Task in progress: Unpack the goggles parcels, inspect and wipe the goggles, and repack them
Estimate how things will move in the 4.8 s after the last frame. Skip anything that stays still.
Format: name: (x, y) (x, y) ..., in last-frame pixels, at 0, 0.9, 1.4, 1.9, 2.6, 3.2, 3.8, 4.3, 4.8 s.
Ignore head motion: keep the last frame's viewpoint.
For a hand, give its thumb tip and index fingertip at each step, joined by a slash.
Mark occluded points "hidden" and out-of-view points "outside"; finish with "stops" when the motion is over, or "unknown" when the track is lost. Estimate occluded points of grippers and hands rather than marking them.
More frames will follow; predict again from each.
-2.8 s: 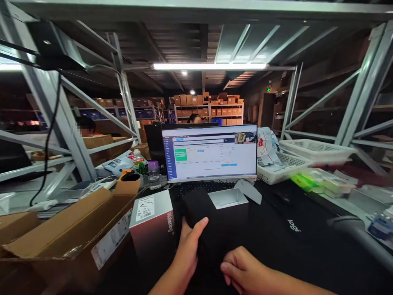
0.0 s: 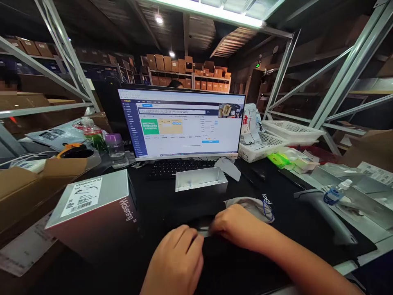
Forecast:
gray drawstring pouch: (253, 208) (253, 208) (253, 208) (257, 213) (220, 262) (172, 217) (207, 256) (190, 245) (192, 247)
small gray flat packet: hidden (236, 177) (215, 196) (239, 202) stops
left hand: (197, 244)/(204, 241) (187, 256)/(196, 243) unknown
right hand: (217, 228)/(213, 232) (235, 182)/(232, 183) (232, 202)/(213, 200) (256, 214)/(247, 202) (218, 222)/(204, 214) (234, 202)/(220, 203) (228, 221)/(225, 231) (215, 227)/(215, 226) (217, 230)/(205, 223)

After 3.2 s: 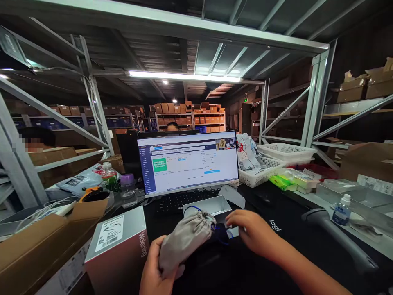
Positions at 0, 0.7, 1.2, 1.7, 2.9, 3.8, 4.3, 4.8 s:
gray drawstring pouch: (185, 238) (211, 264) (197, 258) (198, 262) (198, 267) (200, 238) (186, 236) (215, 245)
clear goggles with black arms: hidden hidden hidden hidden hidden hidden (234, 206) (244, 177)
left hand: (180, 253)/(171, 241) (196, 281)/(195, 256) unknown
right hand: (238, 227)/(225, 229) (233, 246)/(231, 254) (222, 253)/(222, 251) (224, 255)/(213, 249) (223, 264)/(219, 260) (230, 228)/(230, 221) (247, 209)/(247, 203) (262, 180)/(263, 180)

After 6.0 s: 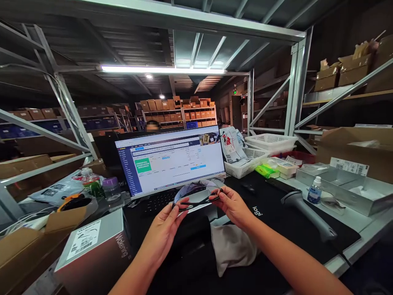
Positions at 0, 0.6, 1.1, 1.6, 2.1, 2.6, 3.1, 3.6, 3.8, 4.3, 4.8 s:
clear goggles with black arms: (198, 196) (196, 186) (179, 188) (158, 191) (172, 211) (181, 212) (165, 209) (166, 209) (168, 214) (169, 216) (185, 196)
light gray cleaning cloth: (215, 185) (215, 185) (215, 185) (215, 185) (214, 186) (224, 185) (172, 218) (177, 220) (182, 222) (180, 222) (189, 205)
left hand: (181, 204)/(184, 207) (180, 198)/(183, 196) (160, 194)/(163, 193) (156, 202)/(148, 184) (168, 223)/(174, 192) (171, 223)/(176, 194) (157, 219)/(160, 186) (159, 218)/(161, 187) (160, 220)/(165, 188) (163, 223)/(171, 190) (182, 219)/(184, 195)
right hand: (219, 193)/(218, 194) (221, 187)/(221, 187) (189, 216)/(187, 215) (220, 181)/(218, 180) (220, 196)/(219, 190) (224, 169)/(223, 175) (183, 218)/(169, 218) (183, 227)/(174, 223) (171, 245)/(168, 222) (167, 243)/(167, 221) (183, 205)/(206, 207)

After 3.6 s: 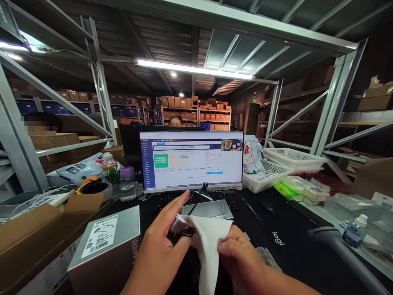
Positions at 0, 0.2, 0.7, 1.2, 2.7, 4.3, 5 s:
clear goggles with black arms: (193, 223) (196, 231) (199, 234) (215, 211) (208, 226) (202, 230) (213, 233)
light gray cleaning cloth: (208, 242) (213, 246) (213, 246) (219, 223) (216, 221) (214, 231) (216, 243)
left hand: (183, 231)/(188, 193) (184, 234)/(194, 196) (188, 239)/(202, 201) (206, 237)/(215, 210) (201, 237)/(211, 206) (187, 239)/(202, 198) (201, 244)/(214, 209)
right hand: (216, 254)/(204, 245) (201, 275)/(198, 243) (200, 275)/(197, 241) (217, 224)/(237, 229) (211, 259)/(195, 247) (221, 230)/(204, 224) (208, 243)/(214, 235)

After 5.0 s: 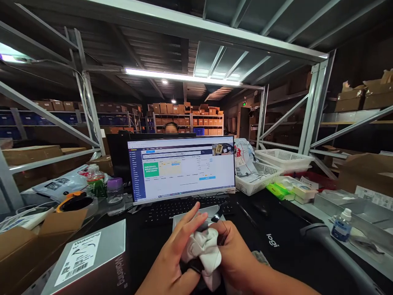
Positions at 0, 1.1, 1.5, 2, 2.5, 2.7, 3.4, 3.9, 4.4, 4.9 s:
clear goggles with black arms: (203, 242) (189, 243) (196, 242) (197, 221) (200, 224) (202, 224) (200, 230) (202, 221) (206, 228) (203, 227)
light gray cleaning cloth: (204, 252) (214, 253) (199, 260) (214, 234) (209, 259) (223, 247) (213, 239) (210, 234) (221, 234) (238, 214)
left hand: (192, 255)/(203, 217) (171, 244)/(186, 223) (181, 241)/(192, 231) (187, 252)/(193, 224) (185, 260)/(200, 231) (183, 263)/(208, 234) (189, 250)/(197, 232) (186, 242)/(199, 231) (190, 240)/(203, 236) (185, 234)/(189, 233)
right hand: (195, 253)/(203, 244) (220, 254)/(218, 256) (211, 269)/(207, 266) (213, 222)/(227, 224) (201, 249)/(226, 254) (210, 230)/(227, 228) (204, 231)/(222, 224) (199, 249)/(221, 231) (214, 217)/(214, 207) (231, 191)/(230, 190)

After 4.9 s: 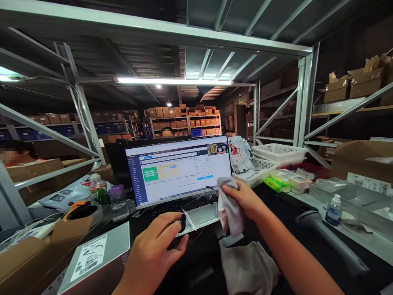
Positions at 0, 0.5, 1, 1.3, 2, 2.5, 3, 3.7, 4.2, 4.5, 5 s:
clear goggles with black arms: (198, 221) (205, 228) (203, 237) (202, 239) (204, 249) (208, 247) (203, 238) (212, 247) (212, 243) (209, 247) (213, 248)
light gray cleaning cloth: (230, 207) (238, 212) (248, 219) (241, 215) (217, 255) (223, 230) (237, 214) (221, 232) (221, 249) (218, 252) (232, 258)
left hand: (181, 229)/(184, 228) (182, 237)/(186, 238) (178, 243)/(187, 243) (174, 241)/(185, 247) (201, 263)/(203, 257) (195, 250)/(192, 250) (185, 244)/(184, 243) (200, 249)/(200, 246) (194, 241)/(194, 240) (196, 247)/(196, 250) (200, 254)/(200, 257)
right hand: (222, 187)/(222, 187) (234, 197)/(237, 195) (230, 189)/(235, 198) (231, 184)/(242, 196) (216, 272)/(222, 242) (215, 230)/(224, 213) (227, 185)/(236, 199) (214, 226)/(218, 231) (222, 238)/(209, 220) (215, 258)/(226, 237) (239, 264)/(238, 260)

